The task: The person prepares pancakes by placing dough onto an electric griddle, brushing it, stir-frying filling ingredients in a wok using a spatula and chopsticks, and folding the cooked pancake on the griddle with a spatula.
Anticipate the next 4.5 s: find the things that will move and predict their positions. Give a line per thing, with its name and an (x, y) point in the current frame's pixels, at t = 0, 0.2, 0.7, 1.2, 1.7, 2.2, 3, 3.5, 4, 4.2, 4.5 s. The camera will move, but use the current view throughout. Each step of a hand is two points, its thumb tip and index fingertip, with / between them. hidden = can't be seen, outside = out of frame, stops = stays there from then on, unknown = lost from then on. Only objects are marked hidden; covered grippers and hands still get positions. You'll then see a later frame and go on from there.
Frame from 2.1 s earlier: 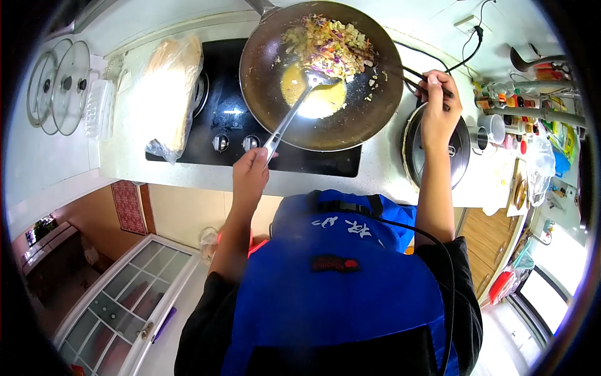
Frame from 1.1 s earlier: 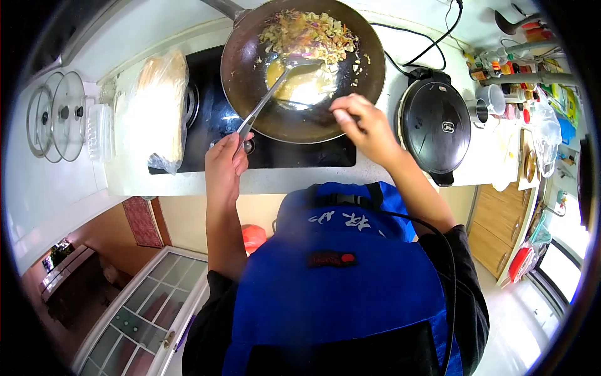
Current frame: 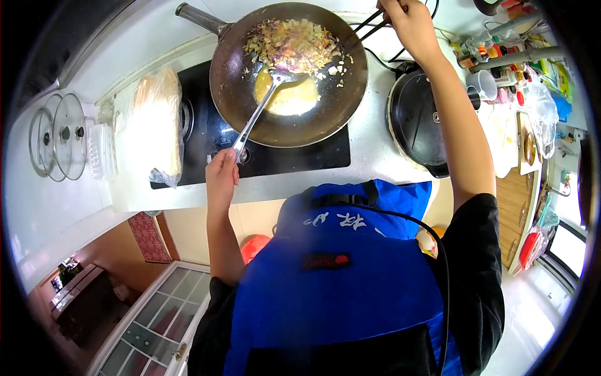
pair of dark chopsticks: (364, 29) (343, 53) (349, 28) (345, 23) (361, 14) (370, 25) (325, 60) (312, 130) (309, 126) (308, 119) (308, 119)
left hand: (231, 150)/(241, 153) (232, 150)/(238, 152) (203, 176)/(198, 168) (215, 184)/(205, 186) (219, 176)/(208, 181) stops
right hand: outside/(384, 12) (353, 22)/(353, 30) outside/(360, 4) outside outside outside (331, 82)/(331, 76) (320, 161)/(318, 157) (329, 163)/(319, 147) (353, 174)/(337, 154) (395, 194)/(401, 194)

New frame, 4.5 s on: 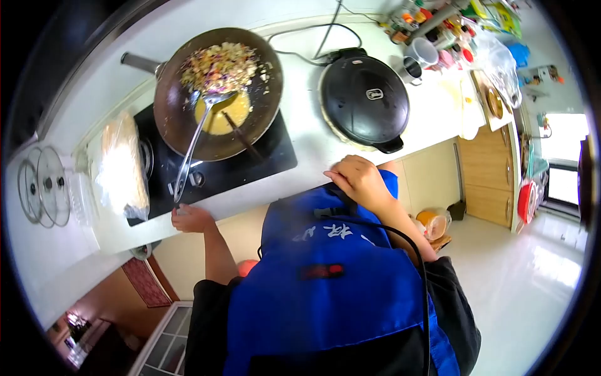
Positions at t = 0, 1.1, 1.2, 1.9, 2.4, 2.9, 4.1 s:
left hand: (180, 203)/(175, 210) (376, 163)/(371, 158) (402, 157)/(398, 147) (399, 152)/(401, 151) (395, 152)/(399, 150) stops
right hand: (331, 175)/(337, 174) (439, 129)/(441, 114) (440, 124)/(440, 110) (440, 126)/(437, 116) (440, 125)/(436, 116) (438, 122)/(435, 116) (432, 120)/(428, 111)

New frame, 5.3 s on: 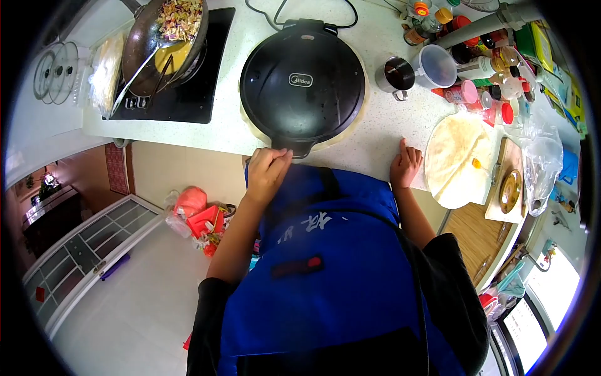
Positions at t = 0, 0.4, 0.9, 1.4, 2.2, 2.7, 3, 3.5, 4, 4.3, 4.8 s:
metal spatula: (140, 70) (140, 70) (140, 70) (140, 70) (140, 70) (137, 68) (135, 68) (131, 67) (147, 71) (141, 78) (132, 81)
black electric griddle lid: (301, 85) (302, 85) (301, 82) (317, 15) (302, 85) outside outside outside stops
left hand: (289, 156)/(287, 157) (289, 156)/(286, 157) (277, 158)/(286, 149) outside (284, 160)/(289, 155) outside unknown

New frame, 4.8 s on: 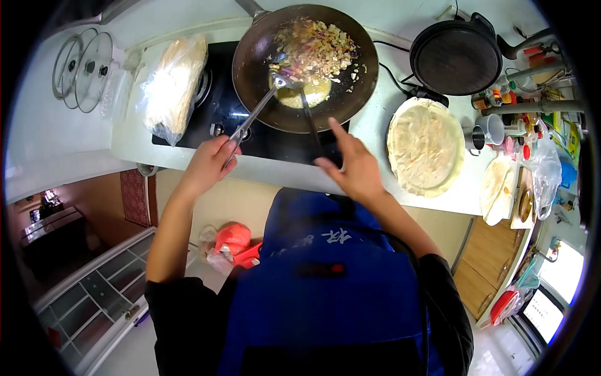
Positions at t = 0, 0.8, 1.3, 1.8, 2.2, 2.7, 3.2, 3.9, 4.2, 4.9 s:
metal spatula: (262, 104) (262, 94) (263, 87) (254, 96) (250, 99) (250, 102) (252, 119) (220, 118) (313, 100) (465, 158)
pair of dark chopsticks: (311, 122) (327, 77) (321, 102) (328, 104) (311, 114) (333, 96) (331, 87) (306, 112) (308, 107) (308, 107)
left hand: (233, 141)/(237, 156) (213, 141)/(216, 157) (214, 131)/(218, 149) (212, 139)/(215, 157) (209, 142)/(212, 159) (206, 149)/(210, 166) (202, 167)/(207, 182) (190, 175)/(199, 185) (297, 182)/(307, 181) (402, 182)/(400, 181)
right hand: (329, 159)/(329, 125) (344, 117)/(342, 95) (334, 125)/(328, 102) (344, 137)/(340, 117) (350, 146)/(337, 126) (349, 137)/(349, 115) (343, 120)/(341, 99) (313, 141)/(316, 116) (337, 171)/(337, 146) (473, 197)/(468, 199)

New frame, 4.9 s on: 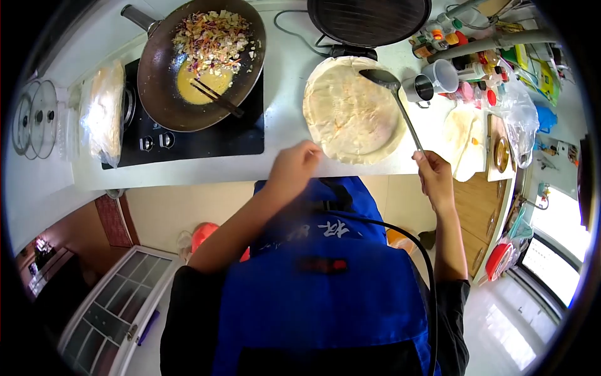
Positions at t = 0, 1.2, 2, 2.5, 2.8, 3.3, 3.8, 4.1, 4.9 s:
metal spatula: (403, 111) (391, 78) (389, 80) (389, 85) (387, 99) (385, 101) (388, 122) (406, 79) (317, 103)
left hand: (318, 154)/(317, 153) (308, 98)/(300, 100) (318, 94)/(312, 93) (323, 94)/(317, 90) (311, 110)/(303, 101) (310, 124)/(302, 124) (322, 120)/(313, 122) (333, 120)/(328, 118) (362, 126)/(358, 123)
right hand: (416, 156)/(413, 159) (446, 94)/(418, 77) (442, 88)/(417, 78) (444, 95)/(417, 84) (444, 108)/(415, 97) (440, 110)/(411, 99) (443, 132)/(414, 121) (483, 94)/(451, 79) (332, 62)/(319, 68)

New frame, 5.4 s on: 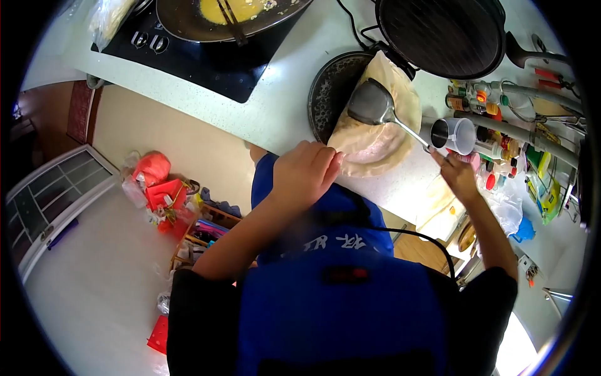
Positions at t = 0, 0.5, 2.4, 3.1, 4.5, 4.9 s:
metal spatula: (402, 126) (395, 137) hidden (391, 156) (371, 251) (387, 259)
black electric griddle lid: (441, 32) (441, 32) hidden (429, 118) (369, 108) (371, 112)
large round filled pancake: (379, 125) (378, 123) (364, 116) (364, 116) hidden hidden
left hand: (336, 157)/(331, 156) (346, 165)/(357, 149) unknown
right hand: (445, 166)/(432, 149) (418, 172)/(413, 155) unknown

